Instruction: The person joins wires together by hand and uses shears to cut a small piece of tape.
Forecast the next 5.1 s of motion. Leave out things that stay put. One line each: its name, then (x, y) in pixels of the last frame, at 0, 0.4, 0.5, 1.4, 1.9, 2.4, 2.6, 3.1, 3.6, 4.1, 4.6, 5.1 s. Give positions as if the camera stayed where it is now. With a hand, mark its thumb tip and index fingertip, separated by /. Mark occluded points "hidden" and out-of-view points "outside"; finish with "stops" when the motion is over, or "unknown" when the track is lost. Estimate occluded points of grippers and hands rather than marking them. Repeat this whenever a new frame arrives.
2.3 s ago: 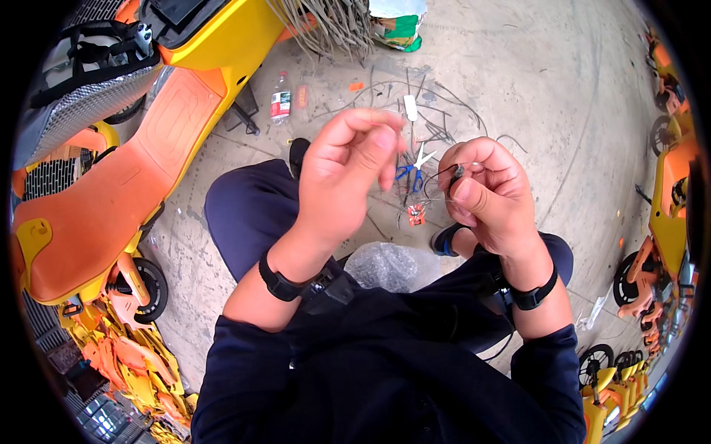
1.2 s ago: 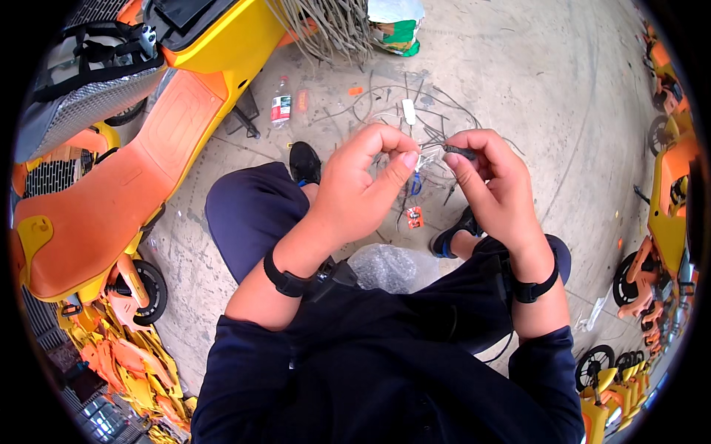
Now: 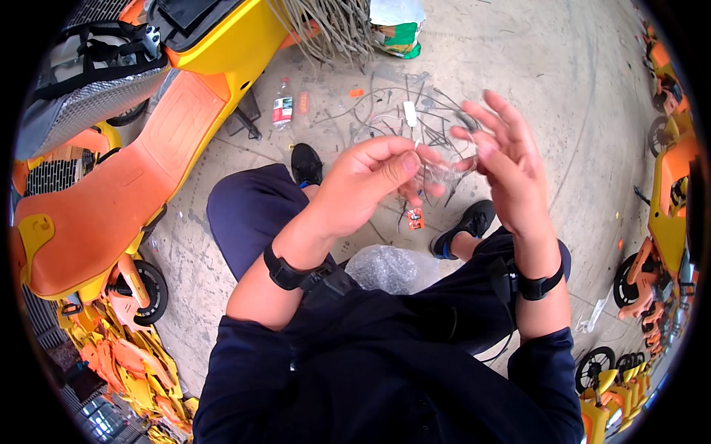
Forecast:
black cable connector: (467, 120) (435, 112) (433, 114) (418, 131) (409, 140) (392, 164) (386, 173) (399, 172) (413, 172) (455, 147) (418, 177) (384, 205)
thin black wire: hidden hidden hidden (432, 148) (469, 116) (475, 134) (471, 135) (450, 157) (429, 178) (464, 125) (433, 165) (404, 201)
tuft of silvery wire strands: (438, 172) (419, 149) (415, 152) (385, 148) (358, 157) hidden hidden hidden hidden (396, 151) hidden hidden
left hand: (412, 155)/(435, 158) (400, 139)/(421, 134) (395, 137)/(415, 132) (347, 118)/(378, 126) (366, 135)/(372, 129) (409, 176)/(417, 125) (415, 169)/(419, 146) (413, 151)/(403, 168) (398, 131)/(408, 161) (412, 175)/(414, 114) (406, 145)/(413, 151) (360, 101)/(401, 121)
right hand: (487, 135)/(479, 110) (411, 188)/(413, 174) (421, 180)/(420, 173) (442, 159)/(444, 160) (504, 115)/(506, 117) (521, 120)/(523, 119) (524, 119)/(527, 117) (431, 170)/(426, 168) (412, 184)/(420, 169) (459, 142)/(452, 162) (424, 170)/(425, 191) (381, 218)/(394, 228)

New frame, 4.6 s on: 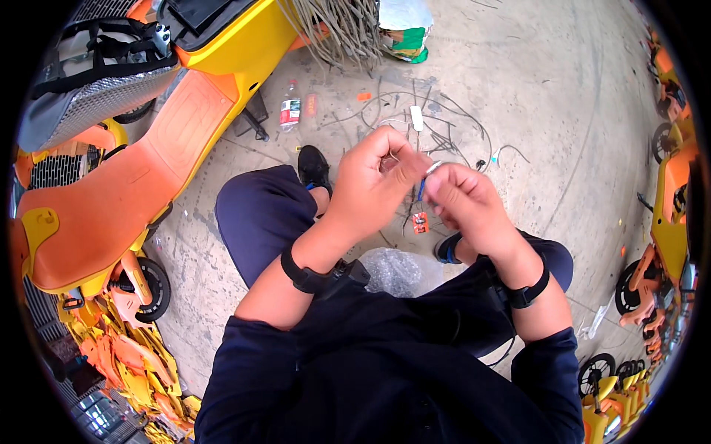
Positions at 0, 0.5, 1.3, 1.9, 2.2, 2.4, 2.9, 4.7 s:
black cable connector: (425, 182) (391, 208) hidden hidden (436, 187) (436, 191) (428, 210) (449, 192)
thin black wire: (440, 170) (411, 205) (447, 179) (443, 181) (456, 172) (456, 170) (452, 186) (460, 163)
left hand: (415, 150)/(420, 156) (369, 106)/(409, 127) (361, 120)/(386, 93) (394, 155)/(414, 143) (404, 173)/(425, 155) (410, 192)/(432, 170) (425, 191)/(426, 179) (422, 196)/(441, 152)
right hand: (431, 175)/(431, 196) (388, 221)/(400, 231) (421, 200)/(439, 213) (422, 205)/(431, 218) (432, 196)/(441, 209) (435, 193)/(440, 206) (429, 210)/(437, 218) (455, 179)/(444, 203)

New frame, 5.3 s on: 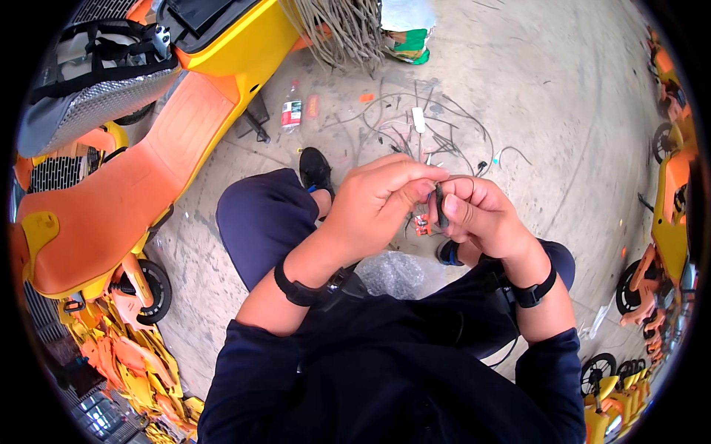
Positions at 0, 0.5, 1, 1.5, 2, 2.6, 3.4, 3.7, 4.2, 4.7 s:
black cable connector: (441, 206) (444, 204) (431, 185) hidden hidden hidden hidden hidden hidden hidden
thin black wire: (461, 176) (461, 176) (454, 171) (554, 87) (545, 117) (539, 124) (512, 151) (489, 169) (500, 176) (488, 176)
left hand: (422, 185)/(438, 176) (426, 181)/(440, 164) (416, 149)/(425, 121) (466, 238)/(467, 238) (341, 200)/(359, 211) (476, 101)/(497, 120) (493, 158)/(496, 153) (474, 173)/(486, 160) (478, 173)/(485, 168) (468, 177)/(476, 164)
right hand: (443, 198)/(441, 221) (450, 194)/(446, 218) (448, 184)/(435, 201) (583, 93)/(554, 91) (548, 118)/(540, 120) (507, 153)/(467, 167) (536, 149)/(525, 159) (496, 172)/(502, 163) (517, 181)/(511, 168) (508, 176)/(493, 176)

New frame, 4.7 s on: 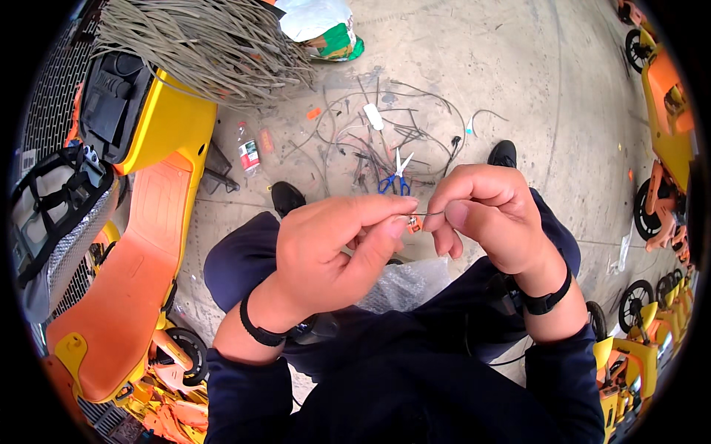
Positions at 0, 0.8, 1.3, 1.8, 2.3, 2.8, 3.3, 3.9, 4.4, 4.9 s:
thin black wire: (423, 214) (425, 207) (428, 203) (427, 204) (424, 205) (416, 197) (413, 205) (409, 198) (408, 201) (407, 204)
left hand: (398, 223)/(405, 204) (398, 214)/(405, 195) (381, 201)/(374, 166) (411, 206)/(418, 189) (409, 204)/(414, 190) (397, 201)/(397, 163) (401, 209)/(395, 161) (389, 206)/(382, 168) (399, 214)/(402, 185) (388, 214)/(379, 180)
right hand: (451, 205)/(429, 214) (454, 210)/(425, 231) (445, 219)/(433, 229) (431, 209)/(430, 207) (430, 217)/(438, 230) (433, 190)/(436, 176) (417, 196)/(422, 196) (429, 187)/(427, 196) (412, 193)/(415, 214) (439, 182)/(410, 207)

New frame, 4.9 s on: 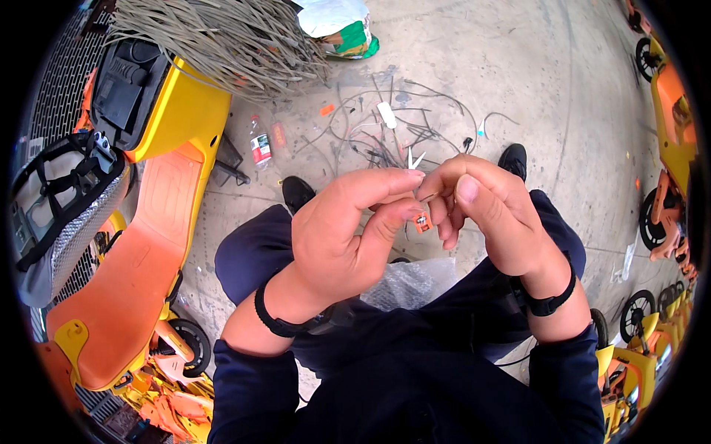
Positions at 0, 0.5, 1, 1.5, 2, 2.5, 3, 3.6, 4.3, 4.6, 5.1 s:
blue-handled scissors: (413, 165) (413, 165) (413, 165) (413, 165) (413, 106) (414, 130) (410, 113) (448, 196) (420, 199) (414, 194) (402, 169)
thin black wire: (427, 198) (432, 215) (434, 196) hidden hidden hidden (348, 160) (387, 174) (411, 180) (406, 179) (396, 178)
left hand: (408, 207)/(401, 173) (413, 212)/(417, 181) (418, 200)/(421, 179) (265, 183)/(264, 170) (290, 200)/(275, 197) (311, 205)/(306, 193) (335, 174)/(342, 164) (375, 186)/(377, 177) (397, 201)/(389, 185) (386, 195)/(384, 188) (395, 186)/(388, 175)
right hand: (459, 178)/(429, 201) (446, 213)/(433, 234) (450, 202)/(437, 217) (422, 192)/(427, 191) (397, 184)/(412, 185) (405, 190)/(415, 189) (453, 125)/(446, 124) (440, 264)/(426, 196) (423, 259)/(432, 190) (426, 254)/(437, 189) (434, 228)/(447, 170)

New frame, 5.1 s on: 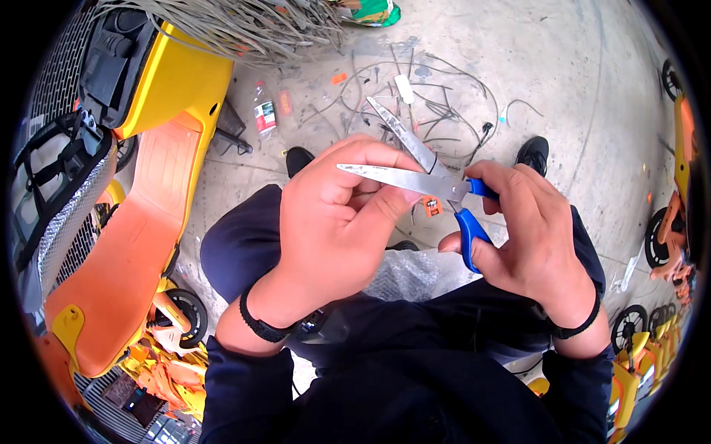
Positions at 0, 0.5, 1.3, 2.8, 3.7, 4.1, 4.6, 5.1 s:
blue-handled scissors: (448, 190) (598, 123) (440, 151) hidden (407, 183) stops
thin black wire: (423, 178) (412, 176) hidden (460, 208) (461, 236) (460, 222) (455, 226) (454, 228)
left hand: (422, 190)/(413, 173) (407, 187)/(406, 175) (351, 205)/(343, 192) (445, 230)/(454, 222) (445, 246)/(447, 236) (440, 250)/(445, 237) (438, 239)/(440, 231) (437, 253)/(435, 249)
right hand: (456, 236)/(481, 173) (567, 145)/(571, 104) (437, 160)/(448, 152) (472, 224)/(480, 198) (472, 230)/(472, 220) (485, 230)/(489, 217) (469, 227)/(473, 221) (537, 191)/(541, 201)

